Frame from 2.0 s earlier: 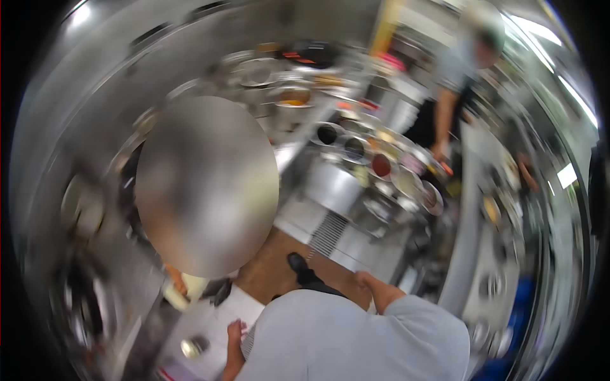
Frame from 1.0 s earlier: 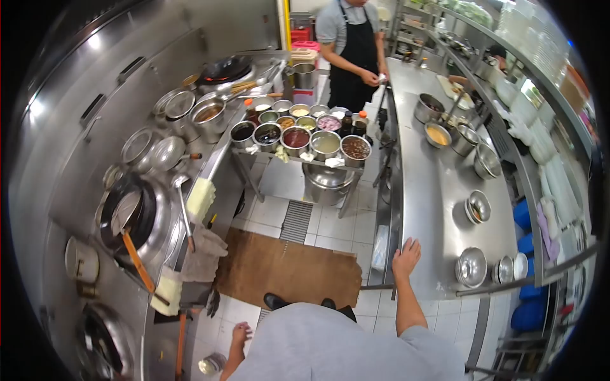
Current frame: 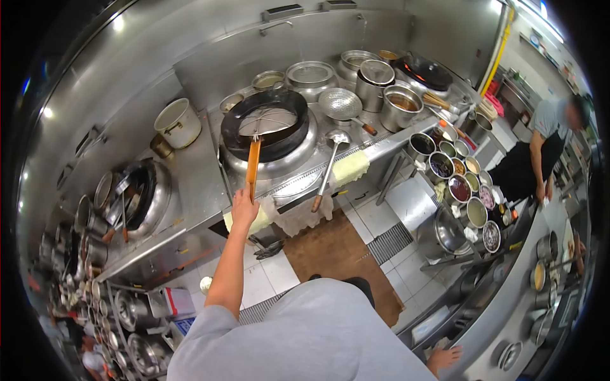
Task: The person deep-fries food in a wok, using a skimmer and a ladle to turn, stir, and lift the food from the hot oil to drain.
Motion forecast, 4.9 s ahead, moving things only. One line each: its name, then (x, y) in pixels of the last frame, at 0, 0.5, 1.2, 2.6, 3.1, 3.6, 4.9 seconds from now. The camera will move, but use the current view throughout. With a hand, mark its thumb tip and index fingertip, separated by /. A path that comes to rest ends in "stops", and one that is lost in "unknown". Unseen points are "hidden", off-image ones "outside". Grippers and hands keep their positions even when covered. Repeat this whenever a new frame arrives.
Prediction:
wire mesh skimmer with wooden handle: (260, 131) (236, 112) (258, 118) (238, 107) (260, 111) (244, 101) (254, 114)
batch of golden fried food pieces: hidden (269, 125) (282, 122) (266, 131) (276, 130) (262, 129) (278, 125)
left hand: (255, 198)/(248, 181) (236, 164)/(232, 148) (246, 160)/(246, 151) (240, 151)/(235, 139) (232, 161)/(235, 147) (207, 171)/(208, 148) (229, 170)/(230, 152)
right hand: (443, 349)/(463, 345) (444, 348)/(464, 345) (439, 343)/(460, 344) (443, 348)/(464, 344) (444, 340)/(463, 343) (445, 335)/(460, 343) (441, 345)/(461, 342)

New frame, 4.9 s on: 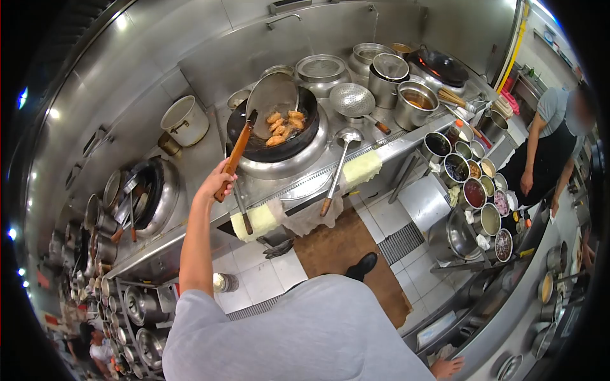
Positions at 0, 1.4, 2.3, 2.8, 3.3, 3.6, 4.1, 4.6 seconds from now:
wire mesh skimmer with wooden handle: (261, 112) (257, 116) (238, 94) (244, 55) (244, 60) (243, 103) (255, 122) (266, 112)
left hand: (232, 176)/(233, 156) (245, 152)/(245, 142) (208, 165)/(208, 141) (239, 103)/(237, 87) (228, 117)/(226, 97) (234, 156)/(229, 138) (247, 155)/(245, 147) (231, 183)/(232, 156)
right hand: (443, 356)/(463, 355) (445, 359)/(466, 356) (445, 347)/(462, 356) (453, 344)/(463, 349) (458, 341)/(465, 347) (453, 344)/(460, 354) (454, 351)/(462, 361) (447, 358)/(463, 364)

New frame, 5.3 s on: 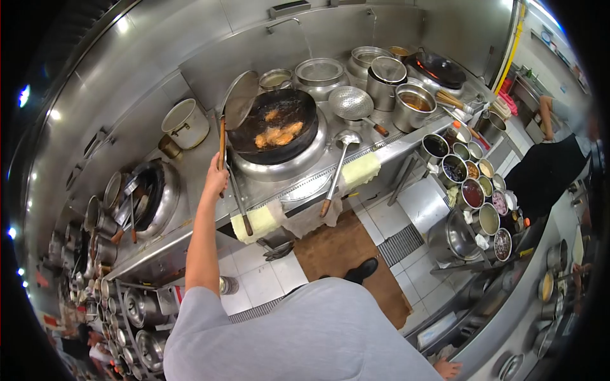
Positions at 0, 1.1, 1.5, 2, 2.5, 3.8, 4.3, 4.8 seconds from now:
wire mesh skimmer with wooden handle: (233, 110) (263, 111) (248, 103) (241, 115) (257, 125) (258, 105) (264, 117) (274, 134)
left hand: (227, 172)/(220, 151) (230, 176)/(230, 154) (220, 178)/(217, 153) (243, 160)/(235, 147) (237, 171)/(239, 156) (245, 173)/(243, 151) (253, 175)/(250, 155) (256, 190)/(248, 170)

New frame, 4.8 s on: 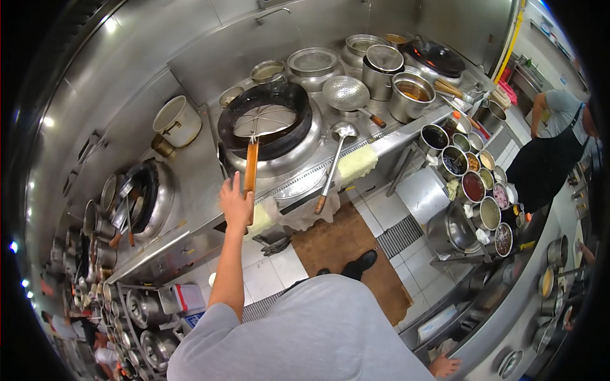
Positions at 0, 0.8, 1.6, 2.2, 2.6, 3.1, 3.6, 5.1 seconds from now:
left hand: (247, 191)/(238, 171) (345, 249)/(348, 245) (444, 277)/(451, 279) (520, 317)/(525, 317) (516, 320)/(520, 319) (509, 313)/(513, 313) stops
right hand: (446, 353)/(463, 358) (453, 360)/(468, 368) (450, 379)/outside outside outside stops

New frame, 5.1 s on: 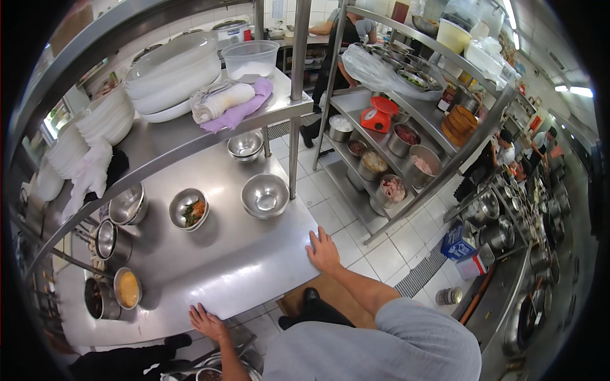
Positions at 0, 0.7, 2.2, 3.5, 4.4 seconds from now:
left hand: (208, 311)/(198, 303) (211, 310)/(198, 303) (209, 311)/(199, 306) (205, 311)/(194, 305) (408, 369)/(408, 368)

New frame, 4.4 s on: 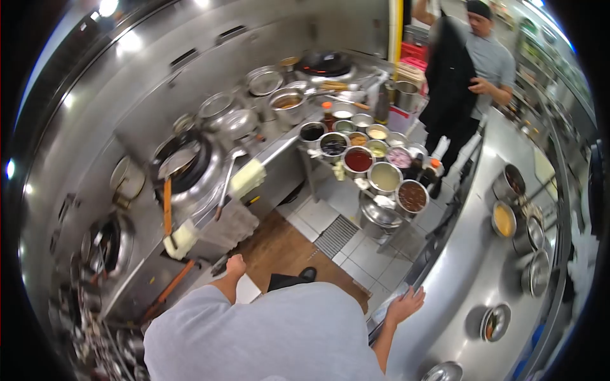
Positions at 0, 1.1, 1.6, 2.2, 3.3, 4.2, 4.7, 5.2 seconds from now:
left hand: (244, 258)/(243, 257) (222, 274)/(223, 271) (230, 290)/(229, 286) (229, 285)/(228, 281) (207, 299)/(210, 302) (213, 299)/(213, 299) (215, 292)/(215, 292) (208, 290)/(209, 289)
right hand: (405, 294)/(413, 285) (328, 309)/(335, 308) (302, 246)/(304, 242) (321, 257)/(325, 256) (239, 206)/(240, 211) (249, 223)/(252, 226) (166, 211)/(166, 219) (194, 190)/(193, 173)

